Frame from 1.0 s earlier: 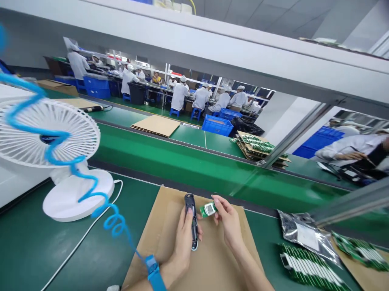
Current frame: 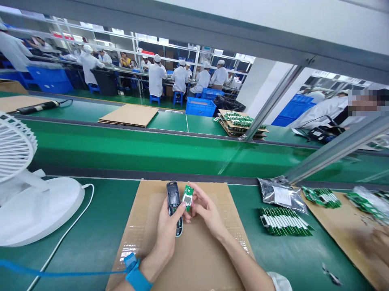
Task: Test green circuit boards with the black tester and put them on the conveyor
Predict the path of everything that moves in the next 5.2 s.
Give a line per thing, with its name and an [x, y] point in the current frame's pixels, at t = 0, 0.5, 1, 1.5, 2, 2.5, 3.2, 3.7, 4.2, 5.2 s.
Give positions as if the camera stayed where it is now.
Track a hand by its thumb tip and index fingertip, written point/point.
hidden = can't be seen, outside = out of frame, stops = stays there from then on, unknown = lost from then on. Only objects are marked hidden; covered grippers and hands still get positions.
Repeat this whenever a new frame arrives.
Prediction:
black handheld tester: [174, 208] [174, 210] [173, 213] stops
green circuit board with display: [188, 198] [184, 199] [181, 198] [183, 199] [180, 197] [180, 197] [182, 198] [183, 199] [180, 198] [184, 199]
right hand: [191, 203]/[189, 183] [196, 196]/[193, 193] [190, 200]/[188, 201] [190, 200]/[190, 204] [192, 199]/[189, 202] [191, 200]/[188, 201] [190, 199]/[190, 203] [190, 199]/[191, 206] [189, 198]/[191, 202] [190, 198]/[190, 189]

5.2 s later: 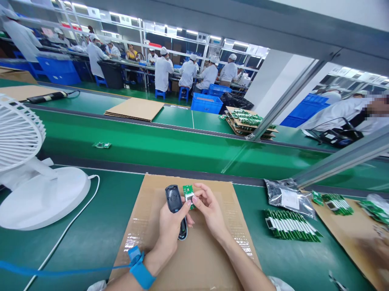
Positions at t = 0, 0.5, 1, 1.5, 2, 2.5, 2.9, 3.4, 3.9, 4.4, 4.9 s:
black handheld tester: [176, 210] [174, 210] [182, 215] [183, 216] [183, 216] [183, 216] [183, 216] [190, 206] [180, 202] [179, 206] [179, 205]
green circuit board with display: [189, 196] [187, 194] [187, 199] [185, 200] [184, 200] [184, 201] [184, 201] [197, 195] [200, 195] [200, 203] [200, 203]
green circuit board with display: [102, 145] [102, 145] [102, 145] [102, 145] [102, 145] [102, 145] [102, 145] [102, 145] [102, 145] [102, 145] [178, 154]
left hand: [191, 199]/[186, 199] [188, 196]/[185, 196] [178, 192]/[192, 206] [179, 192]/[189, 209] [181, 192]/[191, 207] [179, 193]/[190, 208] [178, 192]/[191, 208] [190, 199]/[189, 189] [179, 190]/[185, 195] [178, 192]/[184, 192] [175, 191]/[182, 188]
right hand: [195, 196]/[195, 186] [190, 203]/[185, 195] [187, 206]/[187, 194] [186, 205]/[183, 196] [185, 207]/[183, 196] [185, 208]/[182, 196] [185, 207]/[182, 196] [193, 197]/[196, 197] [194, 195]/[197, 193] [199, 182]/[200, 171] [182, 157]/[181, 152]

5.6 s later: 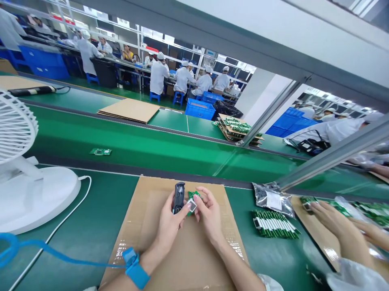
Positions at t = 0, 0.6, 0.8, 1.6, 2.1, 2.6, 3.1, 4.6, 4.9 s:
black handheld tester: [179, 206] [179, 212] [180, 216] [181, 216] [181, 217] [181, 217] [184, 214] [176, 206] [176, 207]
green circuit board with display: [192, 204] [187, 196] [181, 203] [181, 202] [181, 203] [180, 203] [185, 203] hidden hidden
left hand: [191, 202]/[185, 197] [176, 194]/[186, 208] [179, 195]/[189, 208] [180, 195]/[190, 211] [180, 196]/[190, 212] [180, 195]/[190, 212] [185, 200]/[191, 202] [174, 194]/[183, 199] [175, 194]/[181, 195]
right hand: [195, 194]/[195, 190] [191, 202]/[192, 192] [187, 208]/[185, 198] [187, 208]/[184, 196] [186, 209]/[184, 198] [186, 210]/[184, 198] [187, 206]/[188, 199] [193, 197]/[196, 194] [203, 175]/[201, 174]

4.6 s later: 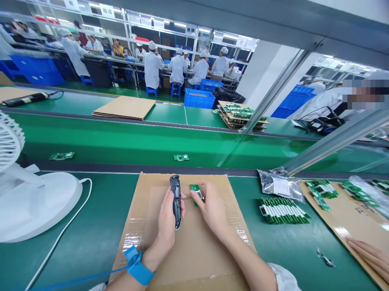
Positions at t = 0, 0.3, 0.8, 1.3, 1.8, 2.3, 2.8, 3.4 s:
black handheld tester: [176, 201] [177, 202] [174, 199] [175, 198] [179, 203] [183, 206] stops
green circuit board with display: [181, 158] [181, 158] [190, 159] [186, 195] stops
left hand: [174, 190]/[184, 193] [174, 189]/[182, 189] [170, 188]/[181, 191] [188, 195]/[183, 195] [174, 189]/[186, 200] [179, 190]/[192, 201] [180, 191]/[190, 205] [181, 190]/[193, 201]
right hand: [195, 190]/[198, 186] [203, 167]/[202, 166] [198, 159]/[196, 160] [199, 187]/[199, 176] [190, 197]/[190, 186] [187, 198]/[185, 187] stops

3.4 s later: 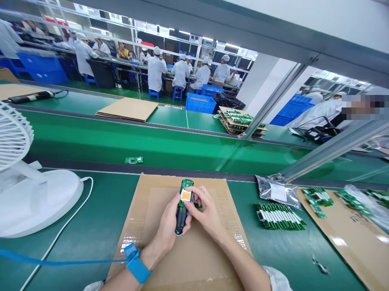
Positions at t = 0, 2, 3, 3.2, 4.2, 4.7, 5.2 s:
black handheld tester: [182, 209] [184, 203] [184, 204] [184, 203] stops
green circuit board with display: [186, 195] [209, 195] hidden hidden hidden hidden hidden
green circuit board with display: [134, 160] [134, 160] [134, 160] [134, 160] [195, 200] [191, 196] [203, 190]
left hand: [181, 192]/[192, 203] [186, 193]/[189, 190] [187, 194]/[189, 191] [186, 193]/[190, 193] [195, 202]/[191, 199] unknown
right hand: [187, 201]/[185, 189] [193, 198]/[200, 186] [236, 198]/[238, 186] [210, 179]/[211, 167] [207, 195]/[203, 196] [195, 203]/[194, 189] [204, 199]/[206, 186]

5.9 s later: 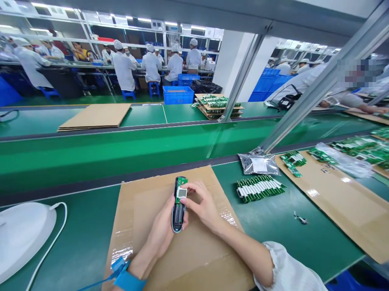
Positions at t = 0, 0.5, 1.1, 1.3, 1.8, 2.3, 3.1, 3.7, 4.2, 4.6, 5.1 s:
black handheld tester: [179, 205] [179, 206] [178, 206] [179, 206] [178, 206] [178, 206] [177, 197] stops
green circuit board with display: [182, 192] [181, 192] [181, 192] [181, 192] [181, 193] [181, 193] [190, 185] [228, 191] [237, 188] stops
left hand: [175, 195]/[187, 199] [177, 196]/[188, 194] [176, 197]/[189, 197] [177, 197]/[189, 198] [176, 197]/[188, 197] [176, 197]/[188, 198] [181, 200]/[174, 186] stops
right hand: [182, 198]/[181, 189] [182, 198]/[180, 188] [182, 200]/[180, 189] [182, 200]/[180, 189] [182, 200]/[180, 189] [182, 200]/[180, 189] [188, 195]/[195, 179] [231, 193]/[229, 189] [240, 193]/[240, 181] [261, 178]/[262, 176] [262, 178]/[269, 172]

